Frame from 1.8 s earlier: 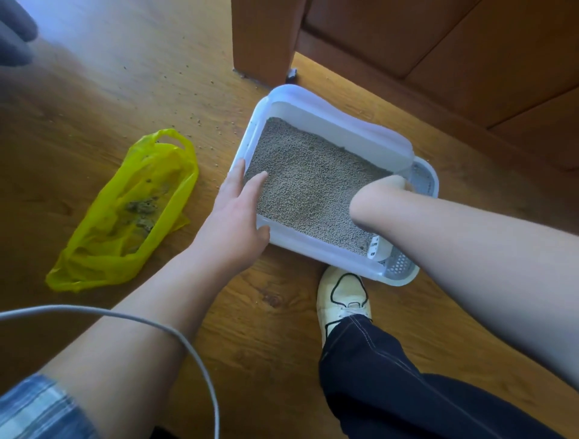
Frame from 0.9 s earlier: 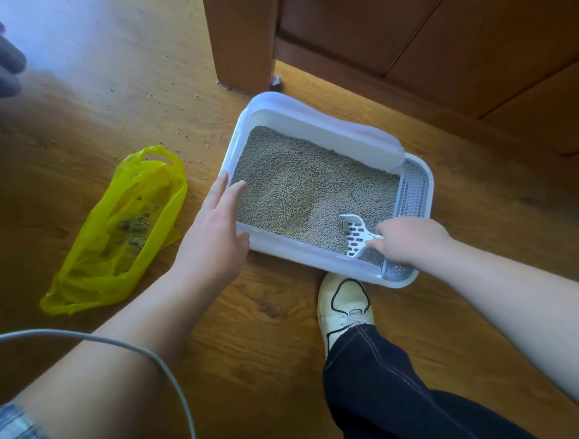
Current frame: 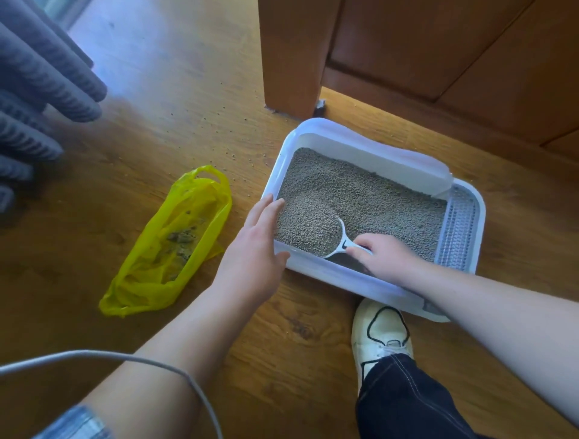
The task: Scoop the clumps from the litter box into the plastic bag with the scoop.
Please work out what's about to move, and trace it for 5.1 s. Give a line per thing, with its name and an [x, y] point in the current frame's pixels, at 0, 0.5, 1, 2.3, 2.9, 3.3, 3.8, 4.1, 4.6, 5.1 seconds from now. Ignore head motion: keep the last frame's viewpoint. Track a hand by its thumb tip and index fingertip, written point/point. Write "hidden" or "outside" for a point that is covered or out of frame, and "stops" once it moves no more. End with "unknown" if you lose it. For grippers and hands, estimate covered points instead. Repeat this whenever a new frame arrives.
white slotted litter scoop: [337, 239] [341, 231] [342, 235] [339, 241] [340, 239] [345, 233] [344, 234] [327, 208] [205, 211] [172, 216]
left hand: [285, 251]/[281, 197] [285, 251]/[281, 198] [284, 250]/[284, 203] [284, 252]/[289, 212] [283, 251]/[288, 212] [284, 251]/[287, 212] [284, 251]/[287, 211] [262, 248]/[267, 194] [160, 298]/[158, 276] [135, 308]/[133, 288]
right hand: [346, 247]/[359, 259] [355, 242]/[362, 249] [354, 247]/[363, 258] [354, 252]/[365, 263] [357, 251]/[368, 264] [357, 247]/[368, 259] [357, 245]/[371, 261] [345, 228]/[346, 234] [237, 209]/[244, 216] [215, 213]/[189, 203]

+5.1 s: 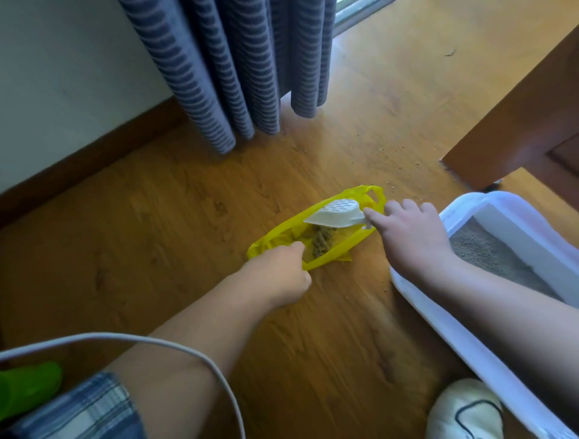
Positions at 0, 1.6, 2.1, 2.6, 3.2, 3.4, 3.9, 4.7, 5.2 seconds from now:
white slotted litter scoop: [351, 215] [510, 324] [484, 283] [504, 293] [512, 298] [501, 301] [500, 308] [515, 301] [527, 312]
left hand: [303, 268]/[299, 251] [441, 292]/[442, 236] [442, 292]/[445, 235] [441, 290]/[443, 234] [439, 292]/[442, 237] stops
right hand: [391, 229]/[368, 211] [520, 333]/[523, 364] [485, 294]/[480, 302] [499, 313]/[507, 325] [511, 318]/[521, 336] [508, 321]/[522, 340] [509, 329]/[523, 349] [520, 322]/[532, 341] [521, 323]/[512, 332]

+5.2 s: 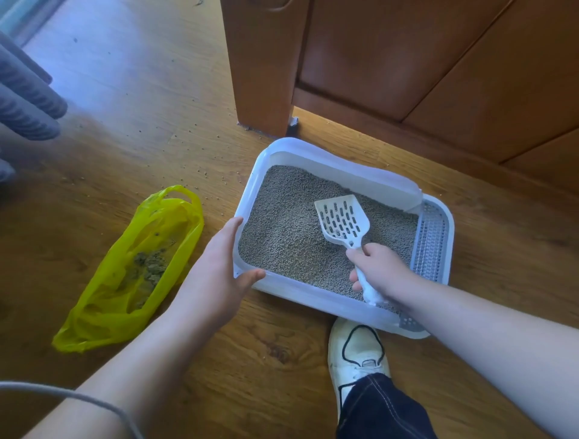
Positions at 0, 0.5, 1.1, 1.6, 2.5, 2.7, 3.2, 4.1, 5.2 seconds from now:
white slotted litter scoop: [350, 236] [343, 227] [340, 224] [345, 224] [331, 232] [332, 233] [292, 217] [147, 231] [334, 204]
left hand: [263, 271]/[240, 215] [262, 271]/[241, 215] [262, 272]/[241, 216] [262, 273]/[240, 215] [263, 271]/[240, 215] [263, 271]/[240, 215] [215, 267]/[204, 224] [61, 335]/[57, 306] [252, 226]/[247, 185]
right hand: [349, 249]/[349, 259] [336, 224]/[336, 226] [328, 234]/[327, 237] [334, 236]/[331, 239] [334, 253]/[337, 258] [335, 254]/[335, 259] [298, 239]/[315, 244] [185, 228]/[173, 230] [350, 208]/[357, 215]

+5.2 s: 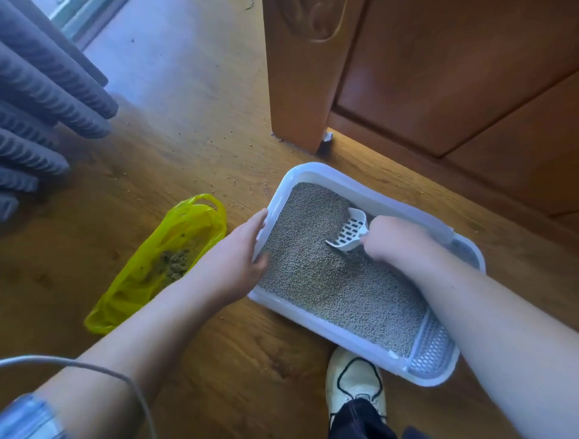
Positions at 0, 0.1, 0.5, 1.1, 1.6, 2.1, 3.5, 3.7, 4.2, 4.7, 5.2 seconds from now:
white slotted litter scoop: [356, 233] [348, 228] [331, 222] [326, 225] [371, 257] [361, 254] [377, 305] [361, 305] [325, 292] [305, 277] [348, 272]
left hand: [269, 250]/[270, 208] [268, 237]/[275, 206] stops
right hand: [371, 238]/[378, 248] [358, 232]/[367, 241] [336, 225]/[346, 236] [335, 236]/[345, 239] [377, 274]/[395, 277] [368, 270]/[380, 277] [391, 308]/[405, 316] [366, 313]/[380, 320] [326, 299]/[339, 305] [308, 286]/[322, 290] [349, 288]/[367, 292]

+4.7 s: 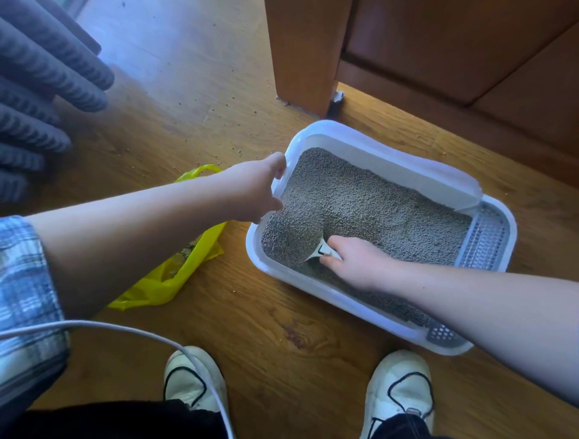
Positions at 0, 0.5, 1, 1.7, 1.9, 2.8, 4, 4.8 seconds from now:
white slotted litter scoop: [318, 247] [363, 240] [367, 234] [366, 230] [362, 232] [363, 220] [311, 197] [168, 203]
left hand: [279, 204]/[278, 179] [279, 203]/[277, 179] [278, 203]/[277, 179] [277, 202]/[276, 178] [277, 203]/[277, 178] [277, 203]/[277, 179] [216, 168]/[226, 165] [93, 223]/[104, 214]
right hand: [321, 256]/[336, 260] [365, 257]/[384, 261] [373, 249]/[391, 255] [374, 243]/[393, 249] [371, 248]/[389, 252] [371, 237]/[390, 243] [322, 216]/[315, 188] [193, 189]/[161, 188]

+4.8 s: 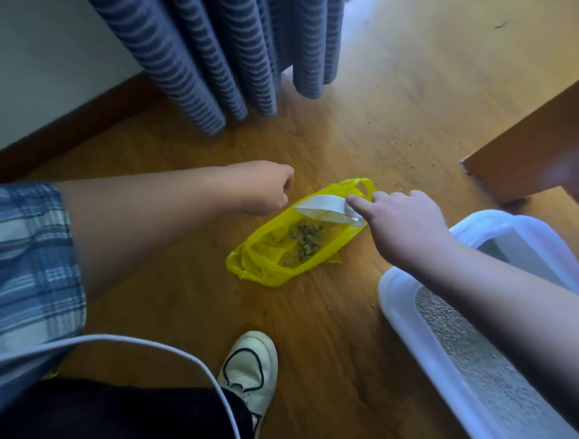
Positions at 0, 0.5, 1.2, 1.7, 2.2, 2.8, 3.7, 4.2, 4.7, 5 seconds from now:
white slotted litter scoop: [348, 213] [480, 205] outside [520, 344] outside [562, 383] [525, 353] [524, 350] [527, 347] [507, 348]
left hand: [281, 194]/[286, 190] [436, 218]/[435, 226] [566, 355]/[558, 333] [518, 333]/[503, 323] [570, 342]/[576, 352] [550, 376]/[561, 372] [502, 338]/[519, 327] [505, 336]/[522, 324] [503, 334]/[525, 325] [498, 339]/[508, 335]
right hand: [380, 214]/[351, 197] [487, 243]/[478, 219] outside outside outside outside stops

